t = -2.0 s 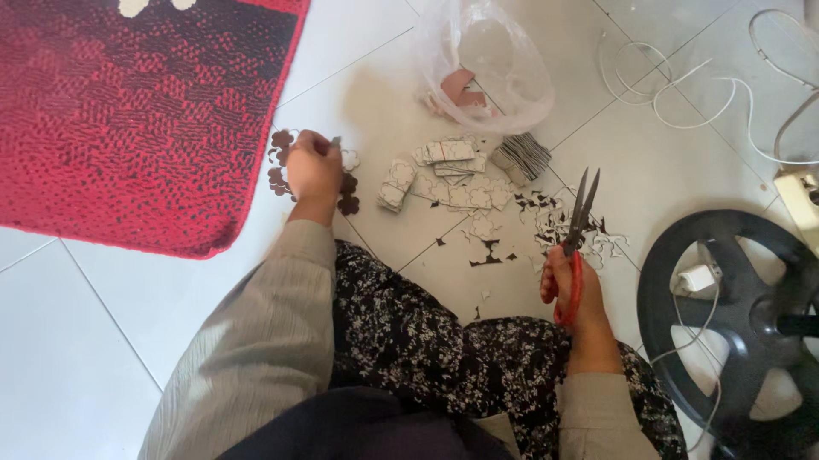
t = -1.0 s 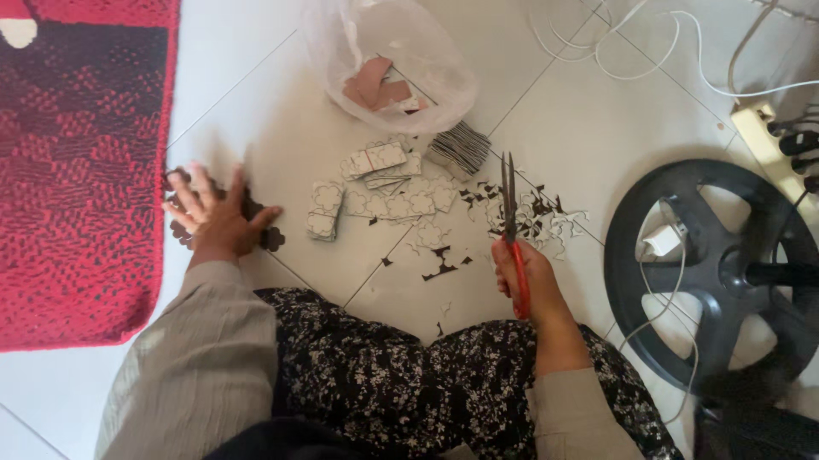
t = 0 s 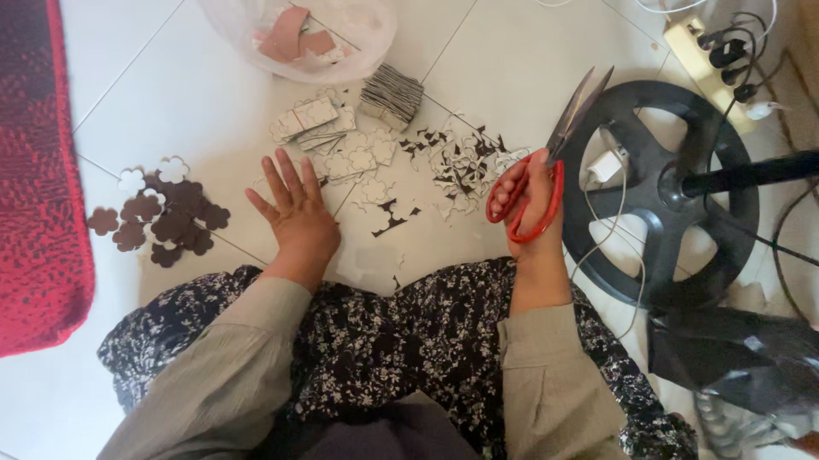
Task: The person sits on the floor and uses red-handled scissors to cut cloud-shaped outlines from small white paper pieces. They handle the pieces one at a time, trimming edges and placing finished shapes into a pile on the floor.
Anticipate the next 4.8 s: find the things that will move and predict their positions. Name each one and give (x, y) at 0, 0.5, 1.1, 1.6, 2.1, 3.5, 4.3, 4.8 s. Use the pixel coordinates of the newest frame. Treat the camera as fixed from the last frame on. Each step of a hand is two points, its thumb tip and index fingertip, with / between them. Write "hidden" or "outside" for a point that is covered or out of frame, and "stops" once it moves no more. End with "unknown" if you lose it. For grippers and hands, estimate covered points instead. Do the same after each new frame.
red-handled scissors: (548, 160) (522, 159) (605, 208) (566, 193) (540, 190) (598, 392) (549, 274) (445, 229)
white paper piece with flower outlines: hidden hidden hidden hidden hidden (460, 274) (419, 207) (391, 169)
dark paper scraps: (389, 218) (389, 218) (395, 207) (408, 208) (422, 210) (422, 210) hidden hidden
left hand: (319, 205)/(298, 148) (300, 199)/(273, 131) (427, 274)/(450, 233) (458, 184)/(409, 132) (366, 153)/(371, 122) (461, 277)/(455, 260) (428, 215)/(428, 201) (401, 178)/(391, 170)
right hand: (546, 154)/(518, 180) (514, 154)/(498, 181) (610, 196)/(567, 215) (564, 188)/(534, 208) (529, 182)/(513, 209) (584, 392)/(539, 389) (520, 270)/(509, 292) (430, 233)/(424, 246)

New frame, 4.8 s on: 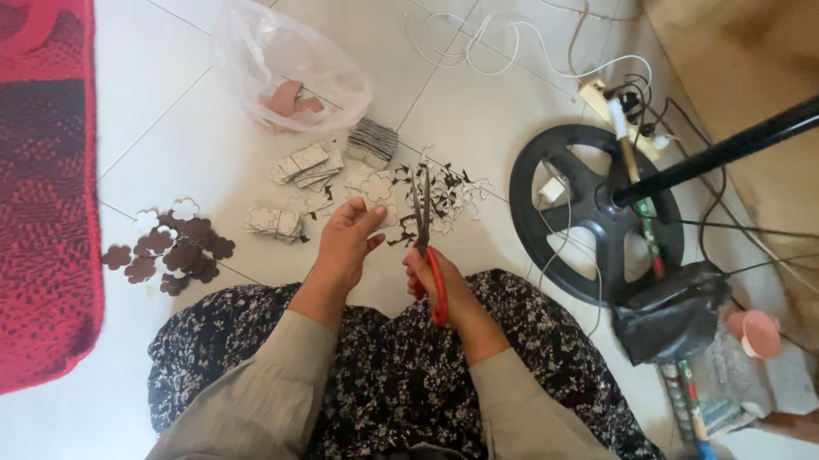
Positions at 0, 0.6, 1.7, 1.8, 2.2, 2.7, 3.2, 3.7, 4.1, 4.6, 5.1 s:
left hand: (386, 203)/(377, 198) (381, 218)/(370, 217) (388, 216)/(379, 214) (390, 217)/(380, 216) (397, 223)/(388, 220) (402, 221)/(393, 222) (405, 220)/(395, 225) (403, 221)/(394, 224) (402, 220)/(395, 221) (400, 220)/(388, 223) (398, 220)/(385, 226)
right hand: (413, 251)/(408, 265) (400, 258)/(404, 272) (409, 263)/(402, 273) (408, 264)/(401, 272) (410, 262)/(404, 270) (409, 265)/(408, 271) (408, 265)/(406, 271) (407, 263)/(405, 268) (410, 259)/(407, 268) (411, 263)/(413, 277) (411, 265)/(416, 282)

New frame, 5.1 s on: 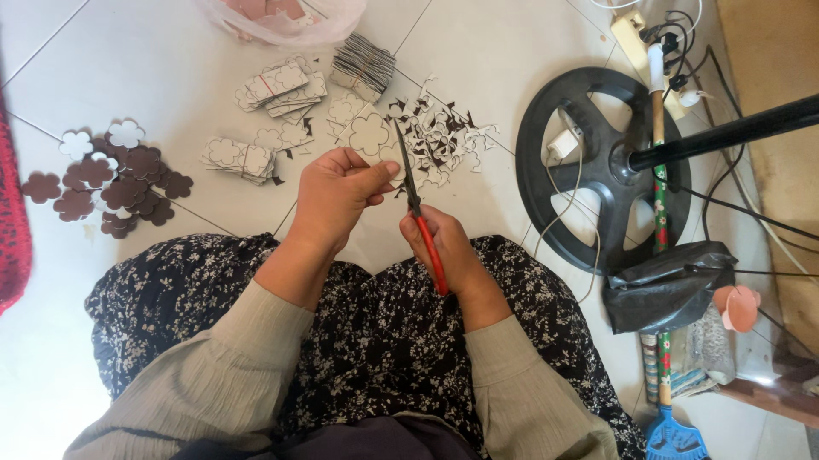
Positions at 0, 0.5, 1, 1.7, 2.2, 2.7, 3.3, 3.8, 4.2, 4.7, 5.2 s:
red-handled scissors: (415, 206) (415, 206) (419, 208) (425, 208) (430, 206) (434, 207) (435, 211) (436, 210) (432, 211) (430, 214) (442, 201)
white paper piece with flower outlines: (377, 141) (375, 141) (380, 154) (385, 167) (394, 172) (410, 203) (409, 204) (411, 205) (403, 208) (394, 212) (406, 178)
left hand: (391, 164)/(375, 170) (392, 167)/(379, 165) (394, 171)/(379, 170) (398, 175)/(396, 170) (400, 177)/(397, 165) (409, 185)/(401, 176) (416, 188)/(411, 179) (415, 187)/(409, 179) (410, 188)/(404, 179) (402, 194)/(398, 183) (397, 192)/(398, 177)
right hand: (402, 218)/(406, 236) (403, 218)/(407, 236) (409, 219)/(402, 233) (417, 222)/(405, 229) (425, 220)/(406, 221) (429, 226)/(407, 226) (426, 231)/(411, 226) (428, 227)/(415, 231) (422, 229)/(418, 235) (417, 237)/(423, 240) (424, 216)/(426, 221)

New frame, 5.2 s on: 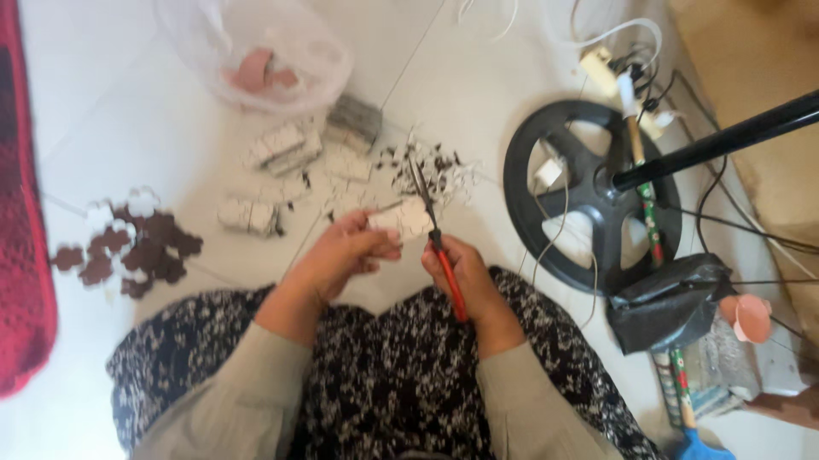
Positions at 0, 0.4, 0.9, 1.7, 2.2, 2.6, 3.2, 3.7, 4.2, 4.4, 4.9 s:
red-handled scissors: (436, 239) (423, 233) (409, 243) (417, 243) (417, 244) (418, 243) (417, 246) (419, 251) (415, 253) (416, 246) (415, 244)
white paper piece with flower outlines: (401, 221) (386, 204) (368, 213) (378, 217) (381, 220) (376, 215) (370, 213) (367, 210) (364, 204) (371, 195) (378, 190)
left hand: (393, 235)/(393, 220) (388, 215)/(388, 218) (388, 216)/(393, 219) (399, 220)/(401, 228) (402, 221)/(402, 230) (399, 221)/(398, 225) (392, 224)/(389, 235) (390, 224)/(386, 235) (385, 222)/(379, 230) (392, 223)/(388, 224) (395, 216)/(399, 221)
right hand: (421, 254)/(424, 259) (404, 244)/(403, 250) (395, 254)/(394, 264) (405, 255)/(394, 252) (405, 252)/(394, 255) (405, 254)/(399, 259) (407, 260)/(410, 277) (408, 262)/(410, 277) (403, 270)/(413, 283) (403, 261)/(407, 274) (404, 256)/(403, 271)

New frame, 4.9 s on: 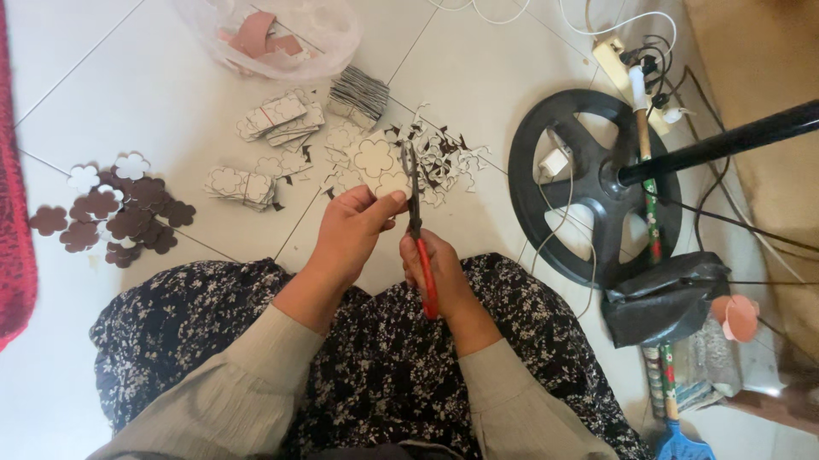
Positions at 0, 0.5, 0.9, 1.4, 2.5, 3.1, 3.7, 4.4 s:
white paper piece with flower outlines: (381, 167) (383, 162) (383, 164) (380, 166) (387, 182) (394, 183) stops
left hand: (398, 195)/(401, 201) (397, 192)/(401, 199) (391, 197)/(398, 199) (387, 199)/(395, 199) (387, 213)/(390, 216) (390, 209)/(397, 215) (389, 206)/(390, 208) (403, 210)/(399, 203)
right hand: (404, 238)/(402, 253) (405, 237)/(405, 258) (405, 244)/(408, 261) (406, 251)/(408, 264) (408, 259)/(407, 273) (412, 259)/(408, 273) (409, 258)/(409, 272) (424, 260)/(405, 257)

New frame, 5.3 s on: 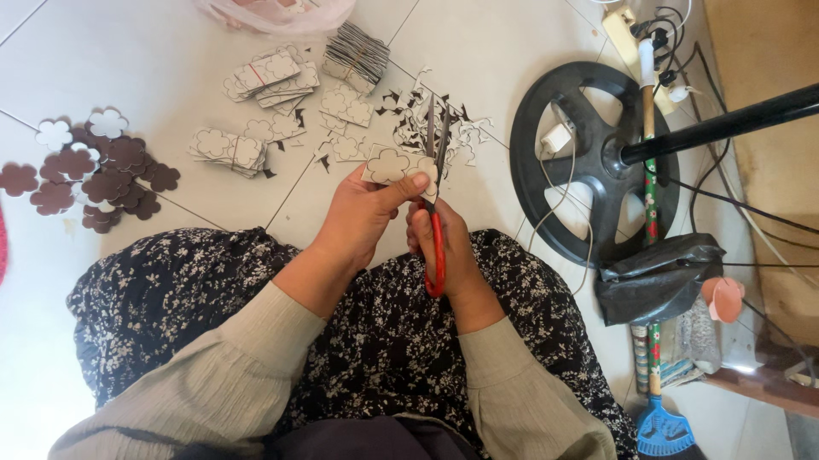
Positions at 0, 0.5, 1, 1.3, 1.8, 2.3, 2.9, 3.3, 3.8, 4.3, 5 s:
red-handled scissors: (431, 202) (428, 202) (425, 203) (442, 195) (415, 205) (417, 201) (418, 200) (419, 200) (420, 201) (417, 210) (412, 220)
white paper piece with flower outlines: (401, 171) (392, 163) (383, 158) (381, 155) (402, 141) (402, 141) (402, 139) (408, 141) (409, 141) (401, 152) (392, 170)
left hand: (421, 180)/(412, 175) (407, 173)/(400, 167) (397, 172)/(385, 164) (392, 173)/(388, 163) (392, 165)/(387, 144) (398, 164)/(391, 145) (401, 165)/(394, 150) (399, 165)/(394, 150) (398, 163)/(395, 151) (389, 172)/(380, 149) (377, 185)/(367, 151)
right hand: (418, 209)/(405, 209) (417, 213)/(408, 223) (413, 217)/(410, 233) (429, 207)/(417, 221) (404, 219)/(394, 228) (405, 214)/(396, 227) (409, 209)/(396, 228) (410, 212)/(401, 227) (412, 214)/(402, 231) (410, 226)/(407, 242) (407, 243)/(411, 258)

